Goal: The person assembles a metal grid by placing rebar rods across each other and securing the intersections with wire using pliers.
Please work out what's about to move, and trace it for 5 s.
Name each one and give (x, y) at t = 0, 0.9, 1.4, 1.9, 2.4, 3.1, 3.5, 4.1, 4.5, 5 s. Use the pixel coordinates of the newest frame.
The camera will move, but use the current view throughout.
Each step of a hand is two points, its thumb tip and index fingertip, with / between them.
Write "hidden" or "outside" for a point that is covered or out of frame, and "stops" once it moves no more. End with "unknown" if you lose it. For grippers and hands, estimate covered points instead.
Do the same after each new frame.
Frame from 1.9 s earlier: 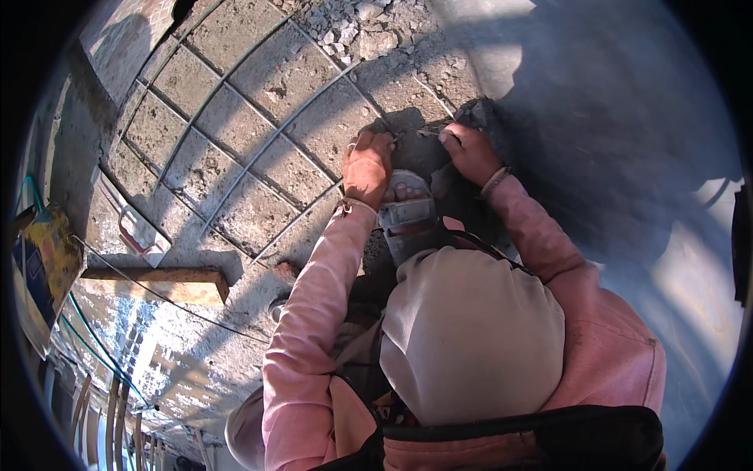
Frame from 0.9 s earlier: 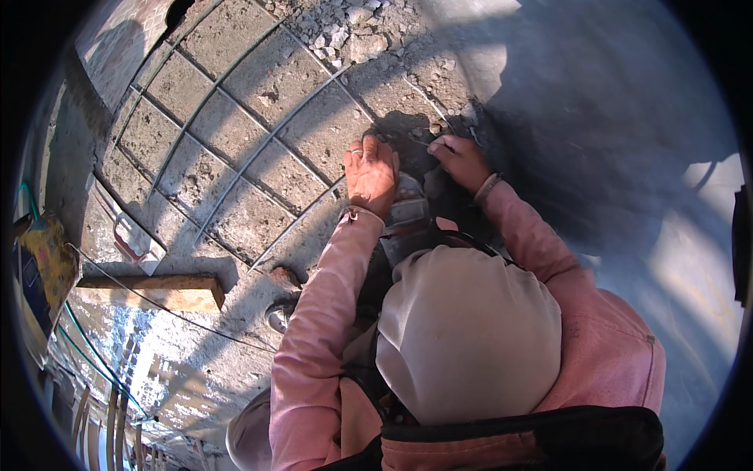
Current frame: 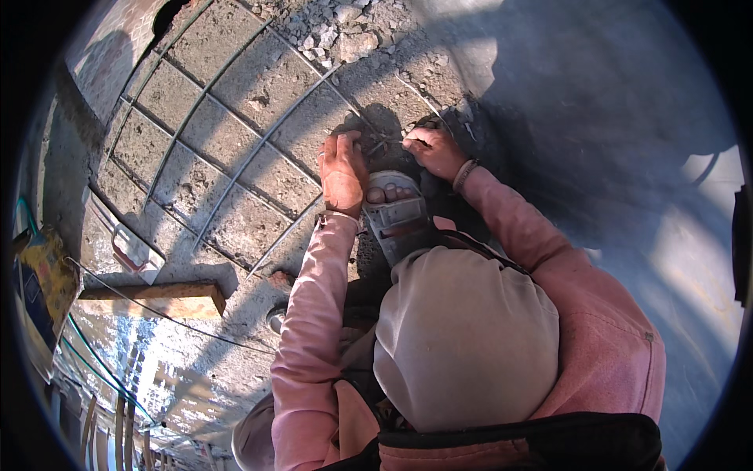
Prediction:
short thin tie wire: (386, 140) (389, 140) (390, 140) (385, 140) (382, 136) (389, 139) (389, 139) (371, 129) (366, 118) (386, 130)
left hand: (359, 148)/(356, 137) (369, 143)/(367, 136) (365, 142)/(367, 133) (367, 145)/(369, 134) (374, 136)/(369, 132) (385, 143)/(382, 134) (384, 141)/(376, 128) (385, 147)/(371, 121) (388, 138)/(364, 114) (390, 141)/(378, 119)
right hand: (407, 143)/(408, 145) (408, 143)/(407, 151) (407, 141)/(406, 147) (395, 145)/(403, 138) (390, 139)/(408, 138) (398, 139)/(404, 137) (406, 146)/(403, 140) (386, 146)/(382, 141) (382, 131)/(376, 127) (398, 124)/(406, 122)

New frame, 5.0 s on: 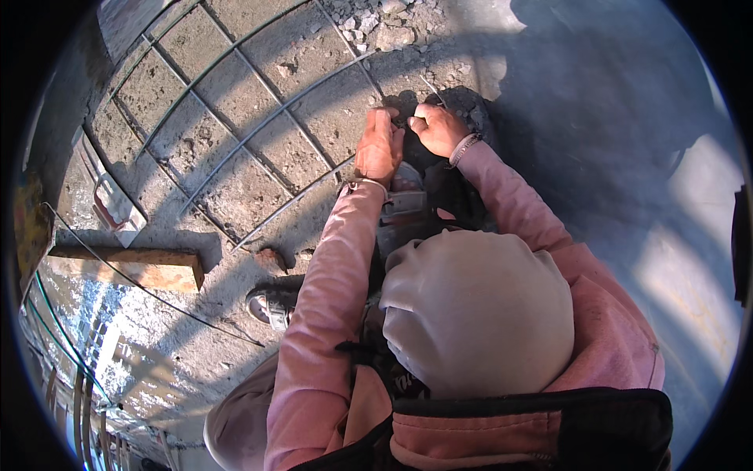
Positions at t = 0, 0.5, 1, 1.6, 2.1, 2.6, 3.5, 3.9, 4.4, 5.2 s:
long metal pliers: hidden hidden (466, 157) (466, 157) (465, 152) (456, 150) (448, 133) (440, 128) (452, 159) (452, 161)
short thin tie wire: (402, 122) (408, 135) (412, 142) (412, 142) (412, 142) (412, 142) (412, 142) hidden hidden hidden
pale piece of cord: (432, 88) (432, 88) (432, 88) (506, 60) outside stops
left hand: (401, 135)/(395, 111) (400, 134)/(401, 129) (399, 136)/(400, 128) (398, 135)/(397, 126) (397, 136)/(396, 127) (399, 134)/(398, 127) (401, 132)/(397, 126) (393, 128)/(396, 124) (390, 120)/(396, 121) (394, 126)/(400, 120)
right hand: (411, 120)/(418, 120) (422, 132)/(420, 143) (452, 162)/(464, 153) (516, 90)/(512, 78) (469, 173)/(477, 158) (456, 155)/(447, 134) (482, 146)/(470, 130) (470, 127)/(463, 110) (451, 178)/(452, 164) (485, 186)/(484, 161)

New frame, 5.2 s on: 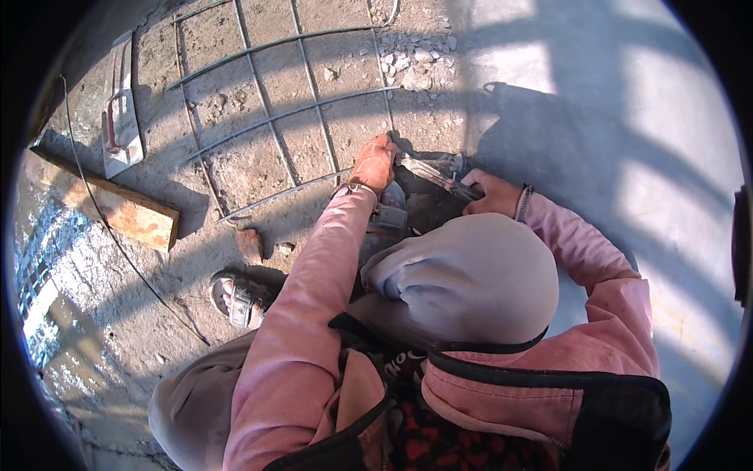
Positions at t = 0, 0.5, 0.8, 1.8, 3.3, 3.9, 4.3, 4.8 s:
long metal pliers: (444, 181) (436, 185) (443, 171) (437, 184) (431, 189) (435, 184) (441, 187) (427, 186)
right hand: (463, 210)/(462, 193) (459, 203)/(449, 204) (472, 207)/(474, 188) (467, 205)/(455, 203) (463, 205)/(444, 206) (464, 204)/(450, 201) (464, 212)/(462, 204) (454, 214)/(443, 218)

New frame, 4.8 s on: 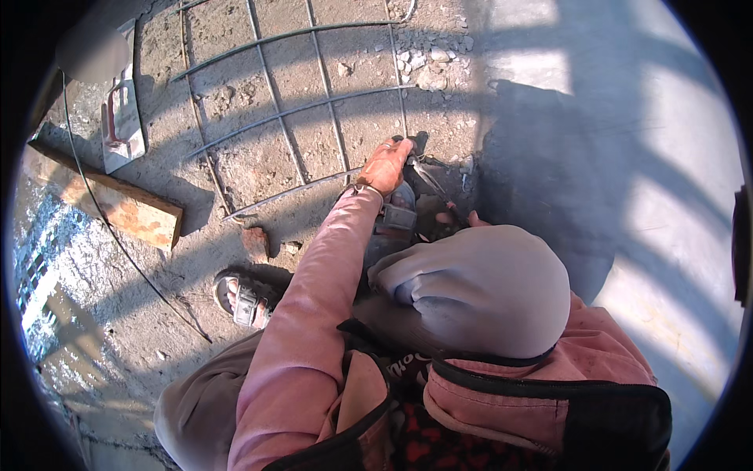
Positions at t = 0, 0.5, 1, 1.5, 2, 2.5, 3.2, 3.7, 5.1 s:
long metal pliers: (439, 190) (457, 172) (450, 190) (441, 195) (446, 177) (452, 176) (476, 158) stops
short thin tie wire: hidden hidden hidden hidden hidden hidden (305, 38) (205, 123) (350, 167)
left hand: (394, 166)/(407, 145) (393, 169)/(407, 147) (393, 166)/(408, 145) (393, 167)/(406, 147) (420, 149)/(410, 121) (391, 105)/(401, 105) (275, 36)/(300, 49) (182, 148)/(189, 134) (342, 184)/(329, 187)
right hand: (463, 218)/(452, 221) (493, 192)/(495, 177) (472, 219)/(462, 216) (471, 221)/(451, 213) (454, 225)/(453, 195) (464, 209)/(468, 190) (344, 55)/(334, 42) (213, 109)/(223, 97) (363, 151)/(362, 152)

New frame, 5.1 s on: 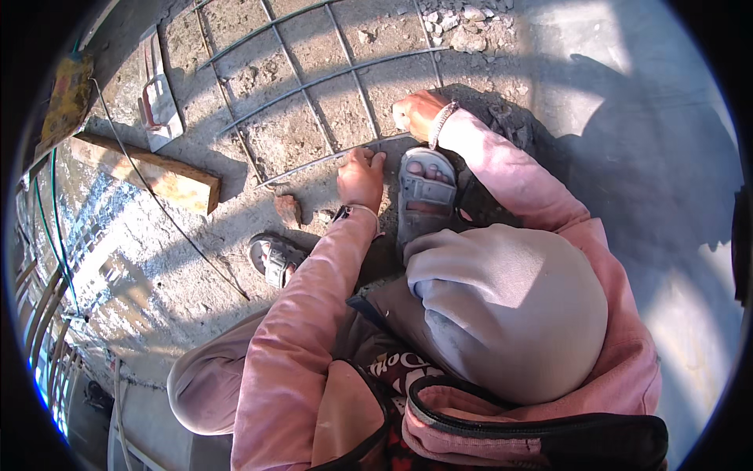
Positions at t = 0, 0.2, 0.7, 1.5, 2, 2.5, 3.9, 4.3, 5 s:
short thin tie wire: (389, 137) (384, 138) (378, 142) (374, 141) (374, 143) (372, 145) (367, 138) (370, 133) (377, 141)
left hand: (381, 154)/(368, 156) (382, 154)/(371, 158) (382, 157)/(370, 160) (382, 157)/(372, 160) (382, 156)/(373, 158) (370, 163)/(362, 158) (365, 160)/(365, 150) (368, 155)/(369, 143) (373, 145)/(370, 140)
right hand: (403, 119)/(402, 121) (402, 118)/(402, 123) (396, 122)/(398, 125) (389, 131)/(387, 132) (377, 133)/(375, 128) (383, 134)/(381, 132) (382, 146)/(372, 134) (388, 147)/(372, 125) (388, 145)/(380, 133)

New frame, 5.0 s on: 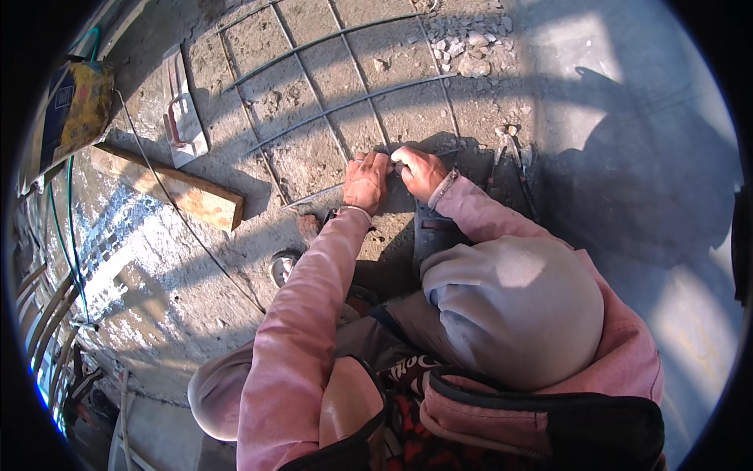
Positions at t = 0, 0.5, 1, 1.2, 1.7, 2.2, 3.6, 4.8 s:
long metal pliers: (509, 162) (509, 162) (509, 162) (509, 162) (509, 162) (509, 162) (516, 186) (437, 143)
short thin tie wire: (393, 164) (385, 153) (390, 150) (391, 150) (384, 150) (388, 154) hidden hidden
left hand: (389, 168)/(386, 163) (381, 158)/(380, 150) (381, 171)/(386, 149) (382, 170)/(388, 148) (385, 170)/(380, 146) (389, 169)/(383, 152) (395, 173)/(398, 169) (390, 168)/(397, 155)
right hand: (403, 167)/(396, 156) (399, 166)/(396, 160) (400, 169)/(406, 165) (400, 168)/(404, 163) (399, 169)/(396, 157) (396, 166)/(396, 149) (501, 202)/(498, 186) (449, 147)/(433, 127)

